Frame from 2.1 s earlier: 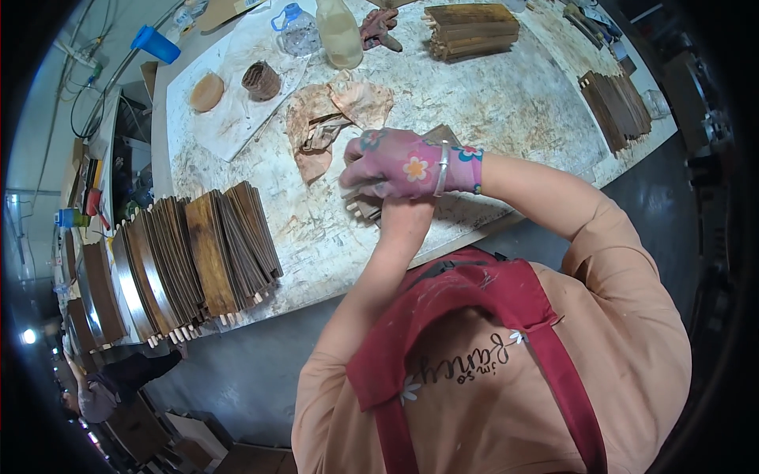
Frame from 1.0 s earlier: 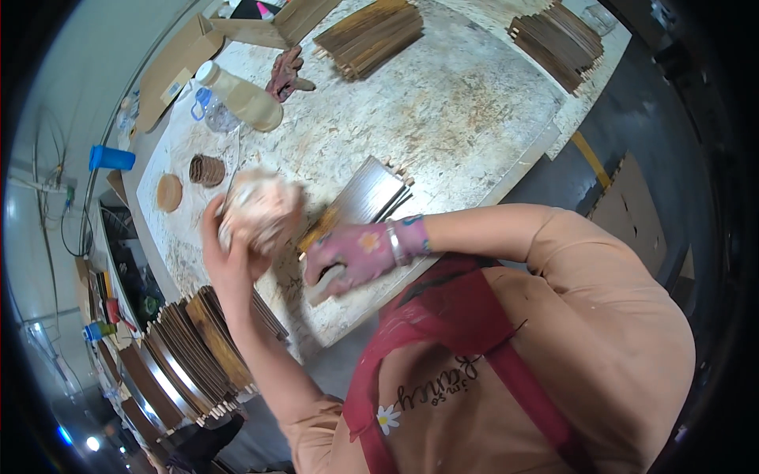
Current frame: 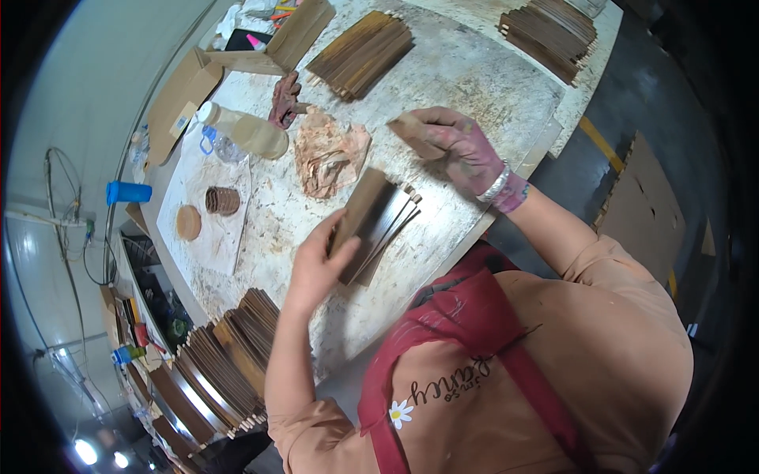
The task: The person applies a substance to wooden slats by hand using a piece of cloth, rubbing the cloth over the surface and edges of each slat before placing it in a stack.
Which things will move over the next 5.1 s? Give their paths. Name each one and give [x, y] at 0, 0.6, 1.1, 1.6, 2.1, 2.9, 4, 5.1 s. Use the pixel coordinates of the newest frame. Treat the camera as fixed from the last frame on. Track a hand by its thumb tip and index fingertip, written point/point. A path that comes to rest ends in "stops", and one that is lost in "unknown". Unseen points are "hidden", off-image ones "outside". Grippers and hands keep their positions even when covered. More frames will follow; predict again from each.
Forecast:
stained peach cloth: [328, 154] [328, 154] [324, 146] [329, 259] [323, 280] [300, 278] [299, 199] [299, 199]
small sanding block: [415, 136] [402, 168] [352, 190] [351, 196] [349, 196] [345, 204] [404, 167] [407, 166]
dark wooden slat: [359, 217] [353, 234] [344, 259] [344, 259] [344, 259] [344, 259] [240, 357] [238, 361]
dark wooden slat: hidden hidden hidden hidden hidden hidden [361, 233] [381, 208]
left hand: [355, 240]/[343, 212] [342, 224]/[349, 225] [331, 175]/[327, 162] [343, 277]/[331, 275] [323, 279]/[314, 279] [298, 279]/[292, 273] [232, 361]/[217, 347] [386, 243]/[349, 208]
right hand: [429, 131]/[410, 114] [412, 158]/[392, 146] [360, 181]/[345, 177] [356, 185]/[346, 184] [351, 189]/[344, 185] [348, 192]/[342, 190] [422, 178]/[400, 161] [397, 161]/[402, 161]

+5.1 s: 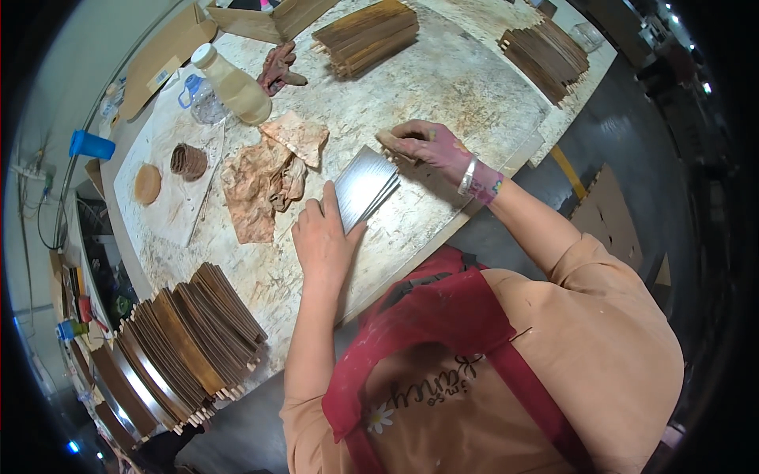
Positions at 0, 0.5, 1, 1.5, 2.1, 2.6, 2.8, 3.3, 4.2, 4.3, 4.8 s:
small sanding block: [397, 147] [414, 177] [333, 260] [390, 151] [275, 206] [428, 119] [401, 151] [409, 178] [329, 161] [302, 218] [346, 181]
dark wooden slat: [359, 190] [358, 194] [358, 194] [358, 194] [358, 194] [347, 196] [352, 193] [305, 257] stops
left hand: [359, 227]/[326, 185] [364, 227]/[329, 186] [331, 190]/[331, 189] [390, 208]/[370, 180] [404, 213]/[379, 185] [336, 208]/[326, 196] [349, 218]/[321, 188] [359, 223]/[340, 190] [379, 219]/[364, 189] [389, 221]/[374, 190] [397, 220]/[378, 196]
right hand: [390, 139]/[391, 143] [410, 181]/[407, 162] [350, 261]/[336, 258] [396, 166]/[382, 137] [297, 217]/[278, 211] [427, 119]/[417, 107] [397, 150]/[393, 140] [400, 178]/[400, 163] [330, 171]/[314, 154] [319, 223]/[298, 217] [340, 268]/[330, 266]

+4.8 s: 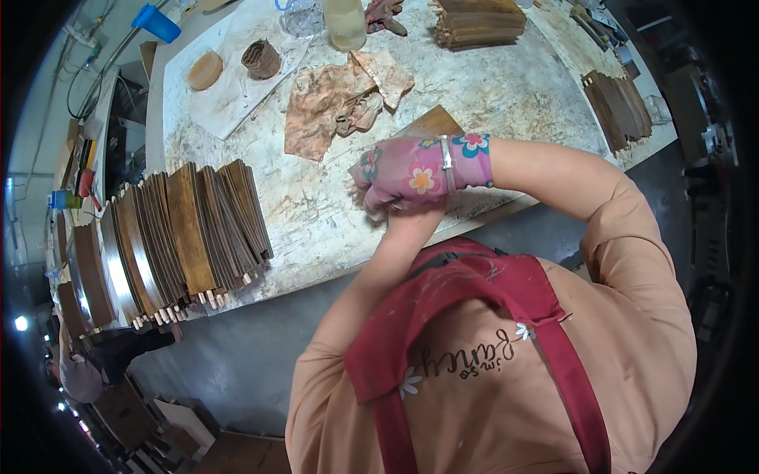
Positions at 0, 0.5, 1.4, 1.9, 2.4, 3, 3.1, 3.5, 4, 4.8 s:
small sanding block: [431, 124] [492, 110] [478, 121] [477, 131] [479, 166] [442, 165] [491, 146] [413, 196] [385, 213] [418, 111]
dark wooden slat: [427, 130] [416, 138] [207, 167] [188, 227] stops
left hand: [449, 188]/[440, 159] [409, 163]/[397, 134] [207, 205]/[191, 199] [342, 180]/[319, 147] [412, 173]/[407, 135] [399, 152]/[398, 133] [400, 152]/[399, 133] [405, 152]/[402, 135] [410, 152]/[408, 134] [363, 93]/[351, 59]
right hand: [387, 206]/[376, 201] [500, 120]/[489, 97] [486, 118]/[475, 107] [480, 125]/[474, 121] [472, 164]/[469, 149] [444, 173]/[439, 159] [487, 153]/[487, 137] [422, 209]/[415, 192] [395, 227]/[379, 212] [421, 102]/[412, 95]

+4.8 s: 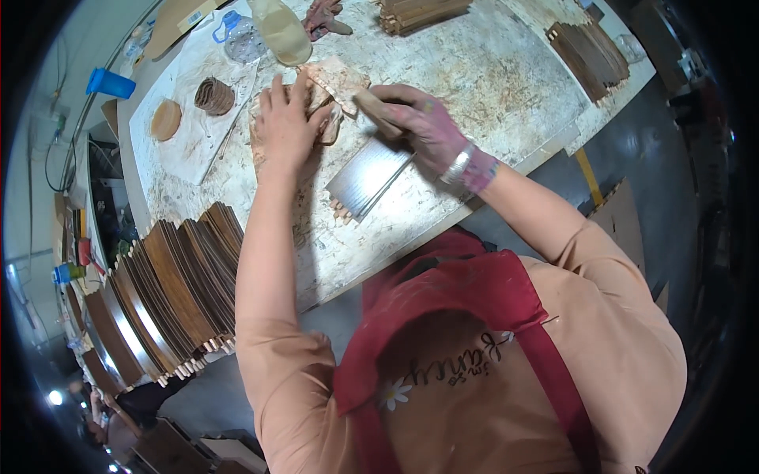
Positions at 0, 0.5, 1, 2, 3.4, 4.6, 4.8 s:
stained peach cloth: [311, 107] [365, 196] [290, 151] [286, 161] stops
small sanding block: [377, 114] [374, 117] [389, 99] [311, 176] [429, 142] hidden hidden
left hand: [322, 105]/[300, 74] [364, 233]/[366, 213] [300, 158]/[277, 131] [407, 160]/[408, 131] [396, 171]/[380, 139] [414, 175]/[401, 154] [416, 185]/[409, 160]
right hand: [377, 105]/[368, 98] [380, 106]/[371, 103] [402, 86]/[388, 91] [301, 168]/[302, 162] [425, 146]/[422, 129] [341, 223]/[334, 212] [319, 181]/[306, 175]

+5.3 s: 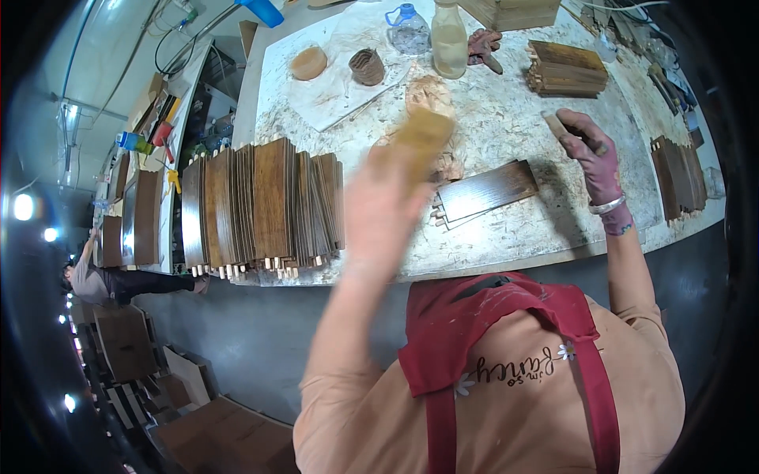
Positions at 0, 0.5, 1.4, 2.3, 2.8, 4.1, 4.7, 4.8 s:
small sanding block: [561, 130] [550, 180] [459, 227] [448, 212] [460, 146] hidden hidden hidden
golden-brown wooden slat: [415, 152] [256, 209] stops
left hand: [423, 189]/[403, 156] [427, 196]/[418, 161] [476, 192]/[482, 167] [510, 203]/[506, 176] [505, 206]/[499, 173] [496, 209]/[498, 188] stops
right hand: [558, 136]/[555, 120] [553, 177]/[551, 167] [466, 241]/[456, 229] [469, 214]/[455, 204] [471, 155]/[455, 138] [431, 202]/[429, 191] [461, 203]/[447, 195] [449, 221]/[439, 214]

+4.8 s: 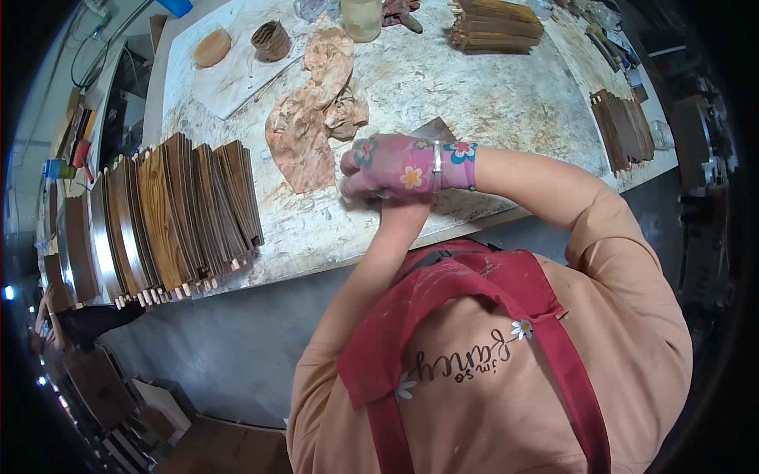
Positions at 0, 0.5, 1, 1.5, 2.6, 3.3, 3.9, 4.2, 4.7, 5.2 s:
small sanding block: hidden hidden [432, 114] [497, 132] [402, 183] [436, 143] [468, 106] [480, 117] [483, 157] hidden
dark wooden slat: [427, 134] [427, 134] [399, 157] [188, 208] [167, 212] stops
dark wooden slat: hidden hidden hidden [455, 138] [455, 138] [455, 138] [452, 147] [428, 132] [417, 138] [417, 138]
left hand: [428, 176]/[422, 149] [429, 179]/[429, 159] [418, 171]/[415, 139] [179, 183]/[156, 171] [386, 170]/[398, 139] [437, 177]/[433, 150] [433, 166]/[422, 151] [416, 160]/[404, 127] [415, 167]/[413, 137] [436, 183]/[429, 150]
right hand: [372, 196]/[360, 189] [366, 181]/[350, 177] [441, 122]/[430, 104] [493, 132]/[489, 117] [415, 192]/[404, 182] [392, 195]/[375, 192] [470, 113]/[461, 93] [481, 115]/[477, 107] [476, 149]/[475, 141] [389, 146]/[388, 140]

